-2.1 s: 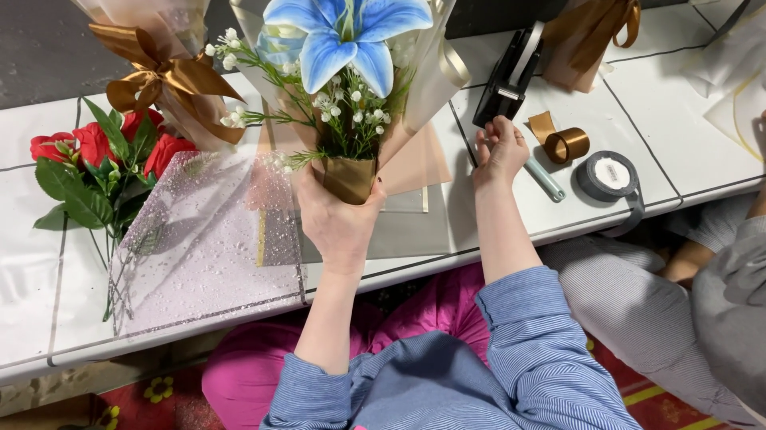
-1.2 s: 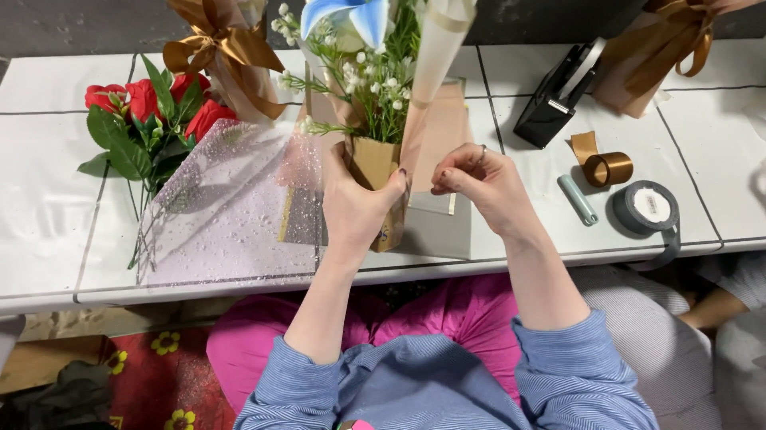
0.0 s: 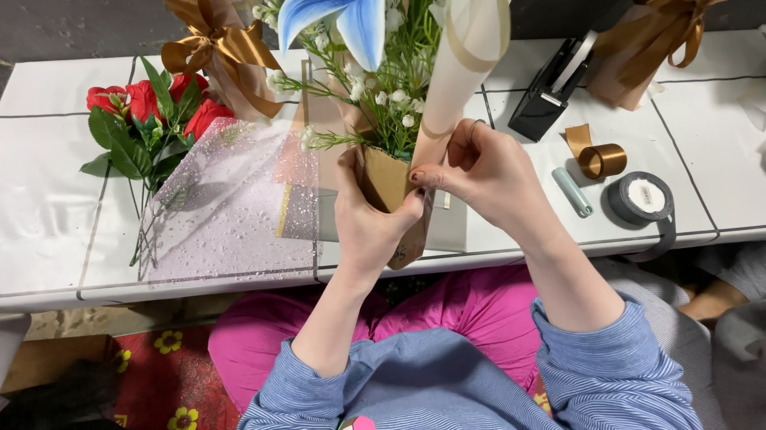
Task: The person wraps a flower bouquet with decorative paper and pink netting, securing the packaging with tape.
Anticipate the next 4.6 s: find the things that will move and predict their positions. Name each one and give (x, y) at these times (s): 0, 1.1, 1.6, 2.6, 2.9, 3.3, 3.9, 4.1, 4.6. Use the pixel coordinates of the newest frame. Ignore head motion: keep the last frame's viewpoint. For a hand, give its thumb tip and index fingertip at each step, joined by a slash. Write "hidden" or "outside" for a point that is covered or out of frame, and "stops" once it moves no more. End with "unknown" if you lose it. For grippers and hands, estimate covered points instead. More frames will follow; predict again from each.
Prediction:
blue lily bouquet with cardboard base: (393, 117) (408, 119) (427, 103) (458, 113) (424, 129) (418, 124) (405, 121) stops
pink speckled netting sheet: (235, 203) (235, 203) (235, 203) (229, 213) (241, 214) (204, 147) (413, 186) (420, 190) (405, 200)
left hand: (419, 190)/(363, 148) (442, 161)/(395, 141) (420, 164)/(396, 139) (209, 168)/(192, 145) (204, 180)/(185, 159) (163, 143)/(146, 138) (359, 143)/(371, 104) (349, 120)/(342, 60) (399, 146)/(396, 109)
right hand: (412, 174)/(454, 165) (443, 165)/(444, 133) (437, 187)/(474, 136) (458, 185)/(486, 154) (433, 188)/(451, 160) (437, 175)/(450, 157) (503, 195)/(436, 136) (474, 217)/(480, 214) (452, 221)/(451, 205)

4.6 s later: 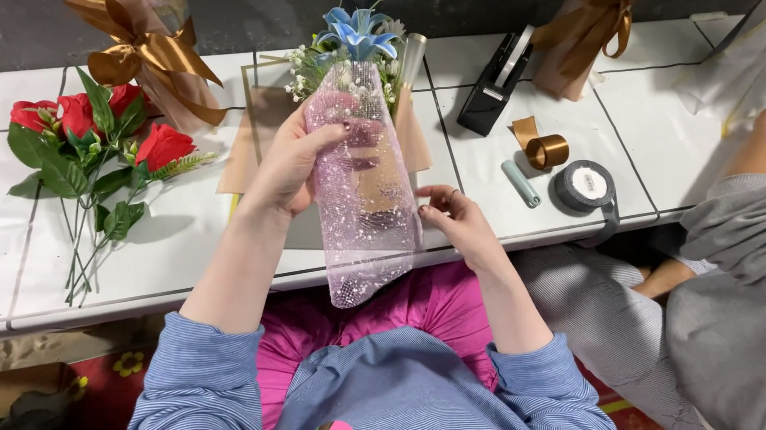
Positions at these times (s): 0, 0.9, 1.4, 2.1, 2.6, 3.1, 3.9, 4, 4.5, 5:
pink speckled netting sheet: (363, 185) (373, 186) (362, 191) (360, 191) (375, 153) (233, 233) (235, 229) (233, 231) (203, 263) (242, 268)
left hand: (358, 134)/(352, 96) (296, 146)/(299, 133) (285, 157)/(288, 147) (287, 132)/(287, 117) (328, 135)/(323, 73) (212, 235)/(215, 225) (229, 262)/(213, 270) (230, 260)/(206, 261) (202, 288)/(217, 277) (206, 240)/(218, 231)
right hand: (421, 209)/(420, 193) (460, 186)/(468, 181) (453, 182)/(455, 163) (449, 223)/(451, 206) (478, 152)/(479, 142) (321, 263)/(310, 264) (313, 248)/(308, 244) (309, 269)/(301, 250) (327, 243)/(314, 241) (319, 217)/(314, 217)

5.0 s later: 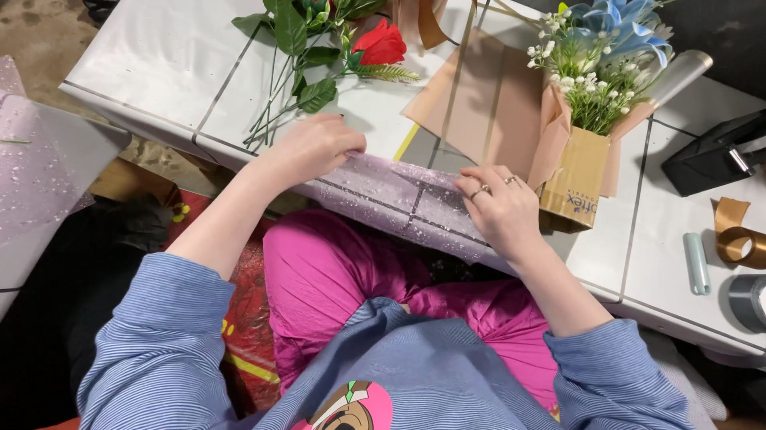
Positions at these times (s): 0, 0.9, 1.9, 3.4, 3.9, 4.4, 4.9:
pink speckled netting sheet: (401, 201) (400, 209) (424, 173) (418, 150) (412, 178) (413, 175) (405, 190)
left hand: (344, 151)/(360, 148) (351, 178)/(356, 163) (361, 203)/(358, 182) (376, 161)/(368, 162) (377, 183)/(377, 160) (368, 140)/(368, 140) (359, 186)/(355, 180)
right hand: (463, 187)/(459, 184) (448, 203)/(446, 194) (462, 216)/(459, 213) (440, 194)/(444, 173) (468, 189)/(459, 172) (467, 186)/(464, 185) (452, 203)/(454, 182)

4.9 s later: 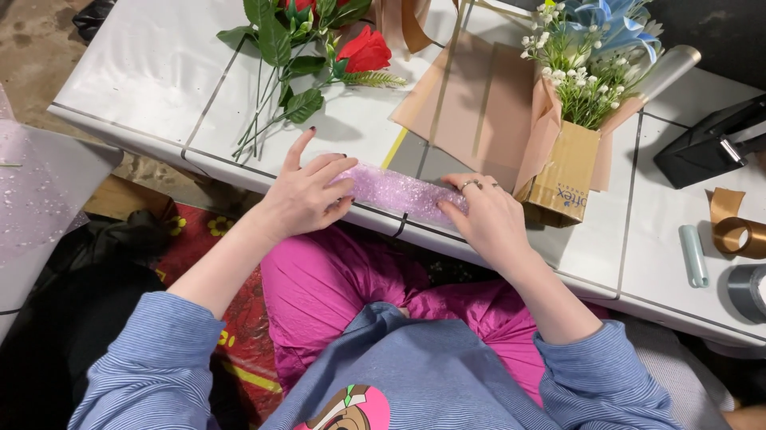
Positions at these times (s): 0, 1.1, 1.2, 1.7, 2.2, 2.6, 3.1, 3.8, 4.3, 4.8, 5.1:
pink speckled netting sheet: (397, 193) (538, 129) (546, 132) (536, 135) (496, 113) (511, 120) (544, 147) (623, 128) (586, 131) (597, 130) (613, 131)
left hand: (351, 192)/(347, 186) (469, 180)/(478, 167) (492, 194)/(495, 161) (503, 216)/(497, 210) (504, 193)/(496, 164) (508, 210)/(504, 183) (533, 227)/(530, 209) (570, 202)/(572, 184) (558, 197)/(556, 173) (559, 199)/(561, 182) (571, 196)/(563, 178)
right hand: (445, 205)/(446, 184) (487, 219)/(488, 220) (491, 234)/(492, 231) (486, 229)/(484, 230) (489, 237)/(526, 214) (529, 222)/(537, 225) (536, 236)/(540, 232) (545, 219)/(575, 217) (550, 207)/(596, 196) (548, 210)/(573, 192) (562, 203)/(572, 190)

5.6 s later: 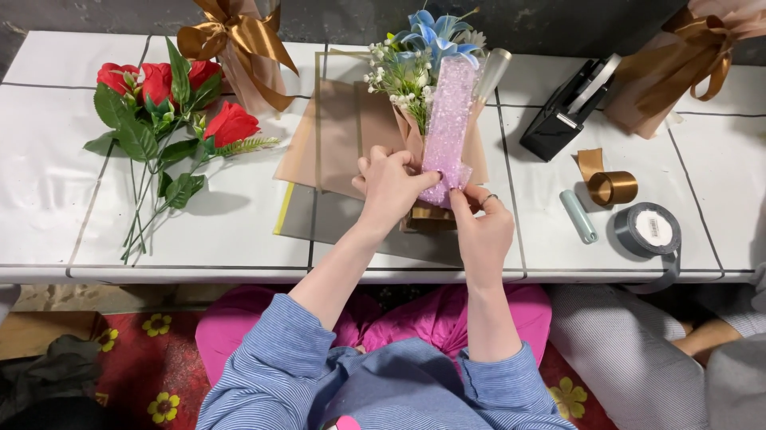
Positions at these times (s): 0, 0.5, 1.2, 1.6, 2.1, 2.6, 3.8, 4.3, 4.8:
pink speckled netting sheet: (449, 131) (460, 137) (443, 131) (445, 137) (441, 140) (441, 143) (436, 141) (434, 139) (448, 139)
left hand: (440, 178)/(420, 177) (439, 185)/(421, 173) (443, 182)/(444, 177) (432, 181)/(439, 170) (431, 188)/(429, 169) (431, 192)/(430, 171) (429, 187)/(436, 179) (426, 184)/(426, 176) (433, 190)/(426, 164)
right hand: (456, 194)/(461, 188) (463, 198)/(465, 195) (458, 191)/(462, 184) (456, 194)/(468, 173) (456, 193)/(470, 177) (460, 195)/(468, 188) (451, 188)/(452, 180) (442, 189)/(448, 186) (445, 196)/(449, 201)

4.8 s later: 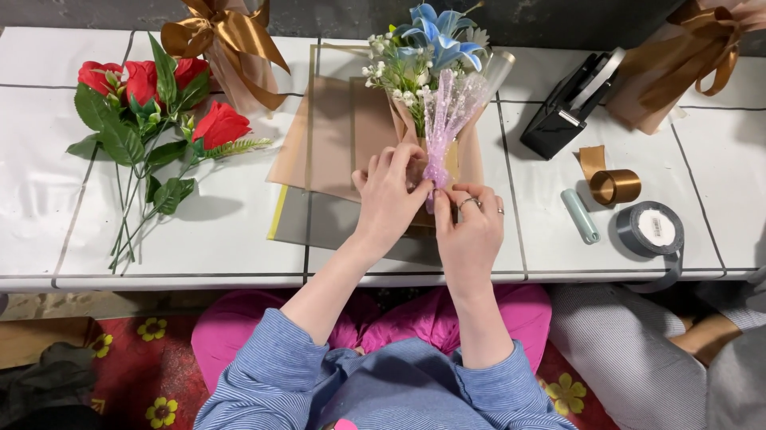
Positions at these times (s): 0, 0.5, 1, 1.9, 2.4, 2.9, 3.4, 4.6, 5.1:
blue lily bouquet with cardboard base: (432, 105) (432, 105) (432, 105) (432, 105) (432, 105) (432, 105) (432, 105) (432, 117) (466, 75)
pink speckled netting sheet: (443, 134) (435, 140) (433, 141) (436, 147) (436, 153) (440, 149) (437, 148) (434, 150) (452, 123)
left hand: (428, 187)/(421, 160) (424, 188)/(427, 144) (426, 193)/(429, 147) (432, 195)/(433, 142) (434, 203)/(438, 157) (436, 200)/(439, 155) (433, 197)/(441, 156) (416, 178)/(400, 191) (438, 178)/(407, 163)
right hand: (440, 192)/(444, 197) (447, 188)/(442, 199) (446, 140)/(449, 145) (445, 153)/(453, 158) (438, 156)/(453, 153) (443, 210)/(454, 198) (420, 236)/(438, 206) (434, 225)/(433, 211) (443, 213)/(436, 201)

